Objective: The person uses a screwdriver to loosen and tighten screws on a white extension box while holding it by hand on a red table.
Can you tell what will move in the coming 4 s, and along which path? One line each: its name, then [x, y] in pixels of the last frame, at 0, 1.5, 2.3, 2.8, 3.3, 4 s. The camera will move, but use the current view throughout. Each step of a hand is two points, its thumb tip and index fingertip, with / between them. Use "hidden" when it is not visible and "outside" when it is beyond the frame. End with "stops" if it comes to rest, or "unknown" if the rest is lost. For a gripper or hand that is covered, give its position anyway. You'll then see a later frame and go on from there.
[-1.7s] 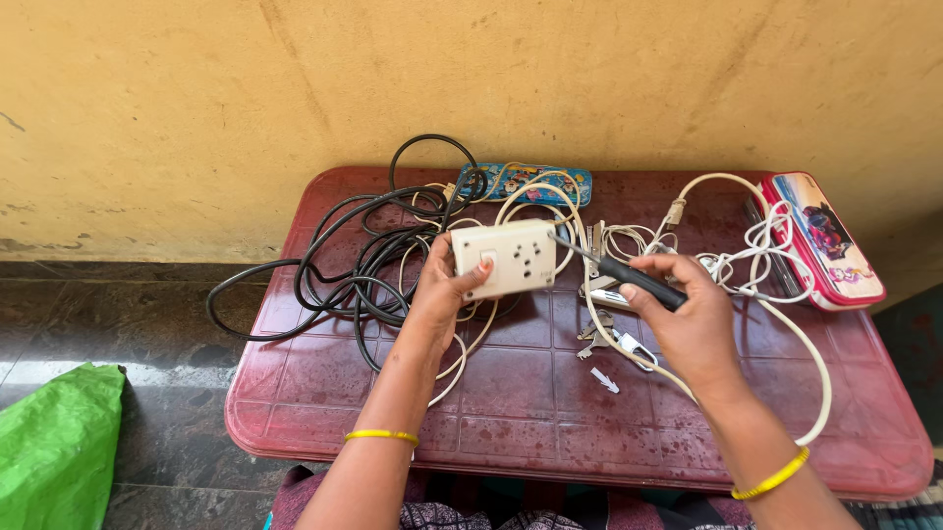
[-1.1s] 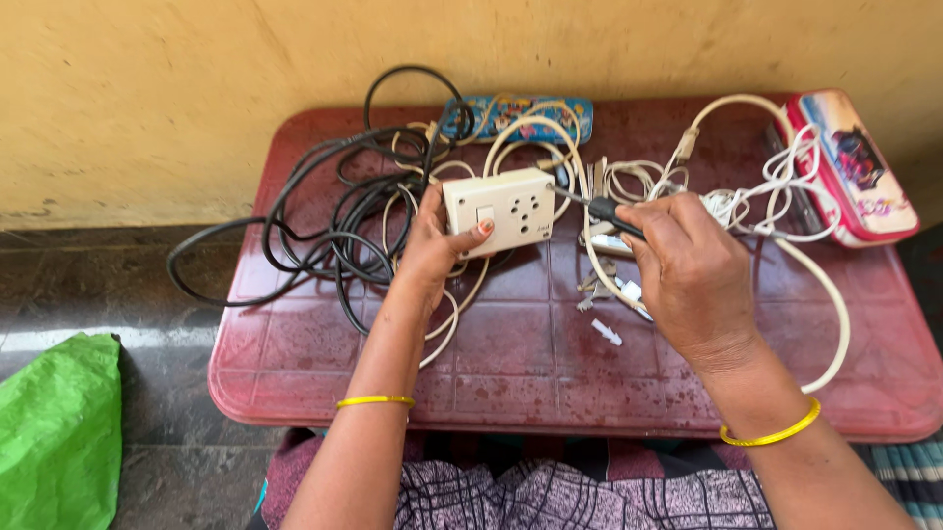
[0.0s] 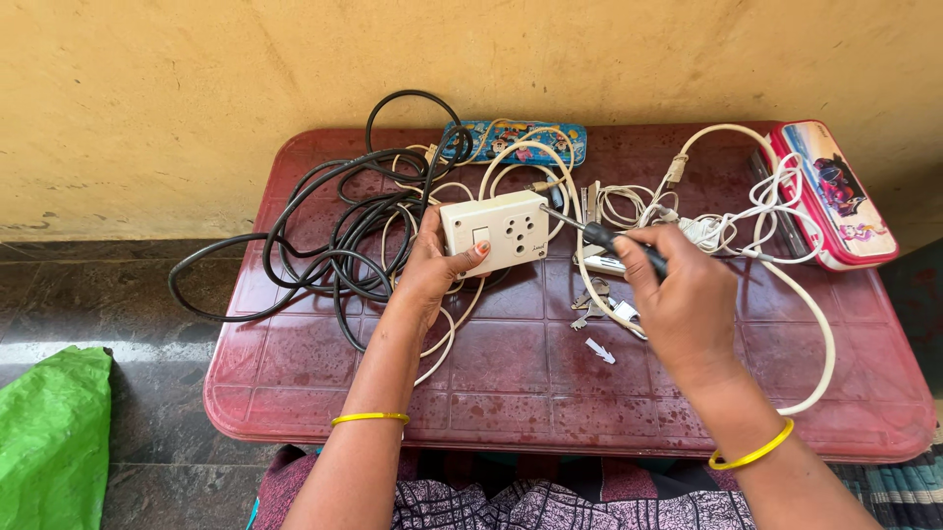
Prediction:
black-handled screwdriver: [610, 240] [611, 235] [625, 222] [612, 232] [609, 234] [623, 247]
left hand: [491, 249]/[468, 210] [490, 249]/[467, 212] [487, 246]/[463, 211] [492, 248]/[468, 212] [493, 252]/[467, 213] [493, 275]/[473, 221]
right hand: [624, 254]/[634, 246] [619, 254]/[630, 232] [658, 235]/[645, 221] [635, 264]/[620, 236] [625, 266]/[612, 237] [658, 240]/[646, 262]

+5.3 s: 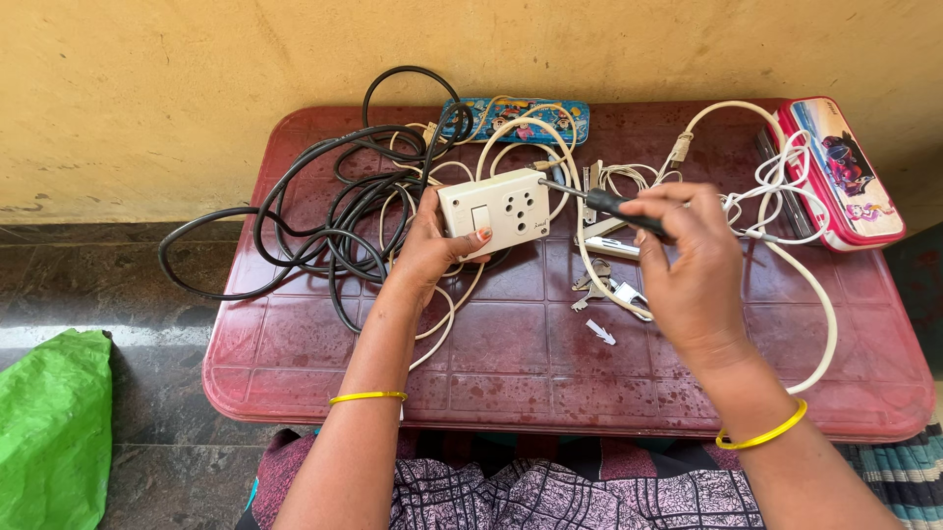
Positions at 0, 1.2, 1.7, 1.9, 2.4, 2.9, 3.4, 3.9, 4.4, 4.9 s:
white extension box: [495, 212] [495, 211] [495, 210] [495, 209] [499, 212] [494, 210] [500, 212] [503, 208] [507, 190] [505, 192]
black-handled screwdriver: [610, 205] [608, 207] [601, 208] [600, 205] [624, 196] [607, 199] [612, 197] [623, 198] [614, 185] [618, 177]
left hand: [491, 234]/[465, 196] [491, 233]/[464, 194] [489, 234]/[464, 195] [490, 235]/[464, 195] [494, 241]/[468, 194] [489, 232]/[458, 191] [494, 242]/[468, 193] [499, 227]/[473, 182] [492, 199]/[478, 160] [492, 203]/[478, 163]
right hand: [637, 232]/[628, 206] [629, 237]/[624, 207] [622, 241]/[615, 210] [619, 236]/[616, 209] [643, 203]/[666, 182] [630, 214]/[651, 208] [627, 209]/[651, 195] [631, 215]/[650, 187] [629, 205]/[638, 180] [633, 187]/[652, 173]

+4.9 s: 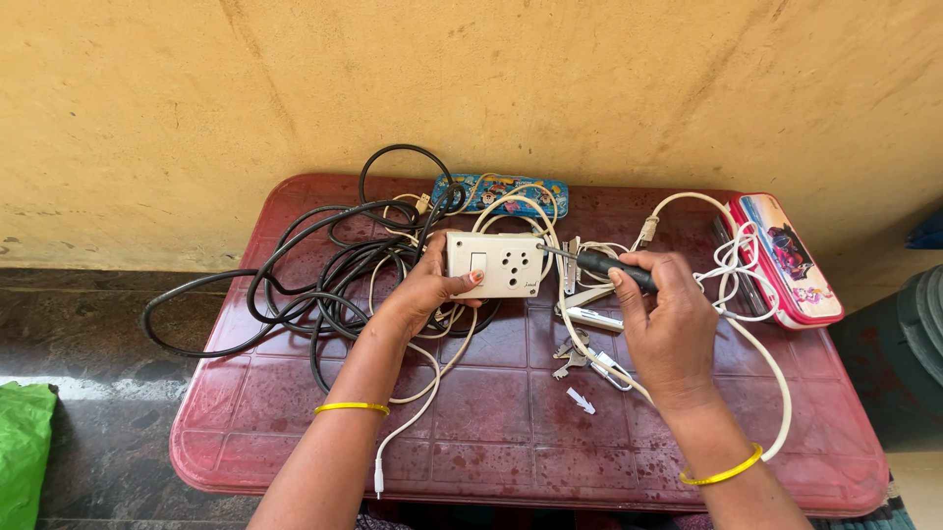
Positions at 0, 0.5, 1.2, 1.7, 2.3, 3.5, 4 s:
black-handled screwdriver: [598, 262] [588, 266] [594, 255] [594, 261] [593, 269] [594, 295] [609, 280]
right hand: [612, 272]/[628, 260] [597, 287]/[601, 269] [610, 271]/[613, 243] [609, 274]/[614, 261] [603, 290]/[607, 270] [619, 295]/[607, 298] [618, 302]/[620, 273]

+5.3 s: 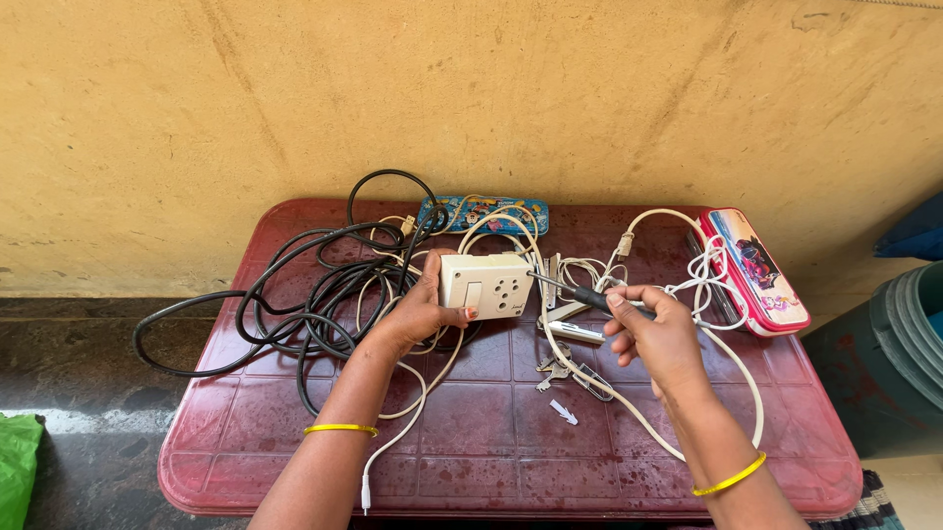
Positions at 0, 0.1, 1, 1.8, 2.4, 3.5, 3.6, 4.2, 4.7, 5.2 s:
black-handled screwdriver: [591, 297] [584, 299] [570, 290] [569, 302] [585, 292] [571, 296] [571, 295] [569, 310] [568, 296] [572, 296]
right hand: [613, 297]/[608, 297] [614, 303]/[603, 303] [594, 312]/[577, 291] [582, 311]/[587, 307] [594, 309]/[591, 284] [581, 320]/[574, 289] [581, 320]/[573, 291] [592, 315]/[573, 308] [581, 321]/[580, 298] [573, 307]/[591, 294]

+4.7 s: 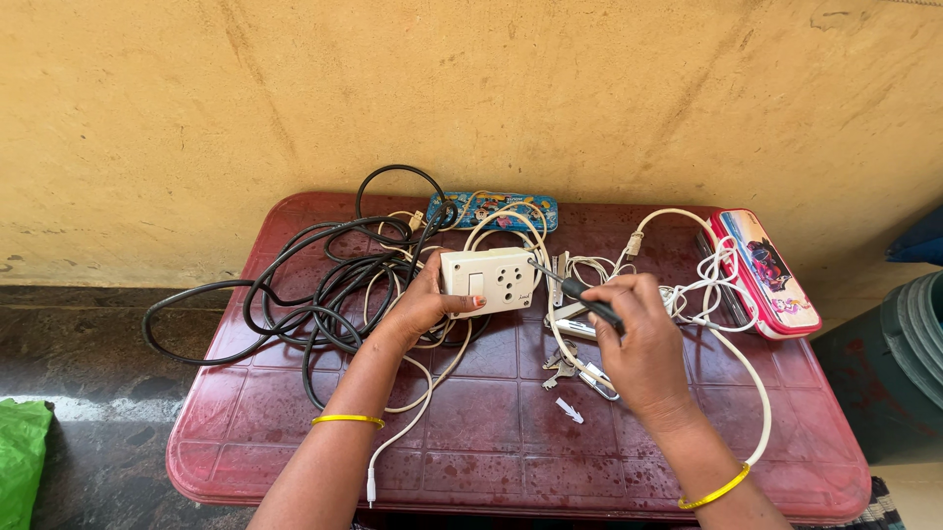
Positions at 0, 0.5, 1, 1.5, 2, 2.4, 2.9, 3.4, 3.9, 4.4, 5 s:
right hand: [590, 318]/[590, 294] [583, 303]/[601, 291] [623, 291]/[604, 295] [596, 313]/[589, 286] [606, 309]/[592, 319] [595, 301]/[576, 311] [584, 315]/[588, 285] [579, 322]/[580, 289] [580, 323]/[580, 291] [580, 324]/[577, 292] [589, 317]/[584, 304]

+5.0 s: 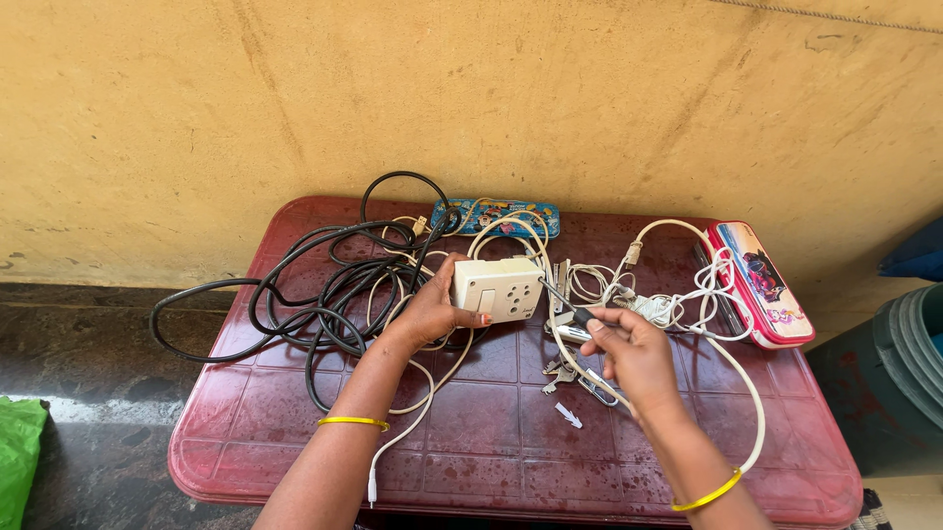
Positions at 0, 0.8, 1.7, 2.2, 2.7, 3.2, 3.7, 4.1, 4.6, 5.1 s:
black-handled screwdriver: [581, 314] [584, 292] [585, 301] [591, 299] [585, 303] [583, 310] [586, 302] [582, 304] [581, 306] [568, 323]
right hand: [591, 323]/[586, 311] [600, 316]/[599, 292] [589, 320]/[597, 300] [611, 304]/[612, 305] [604, 307]/[602, 308] [607, 306]/[593, 308] [587, 323]/[593, 292] [581, 324]/[585, 293] [578, 324]/[587, 297] [573, 331]/[556, 335]

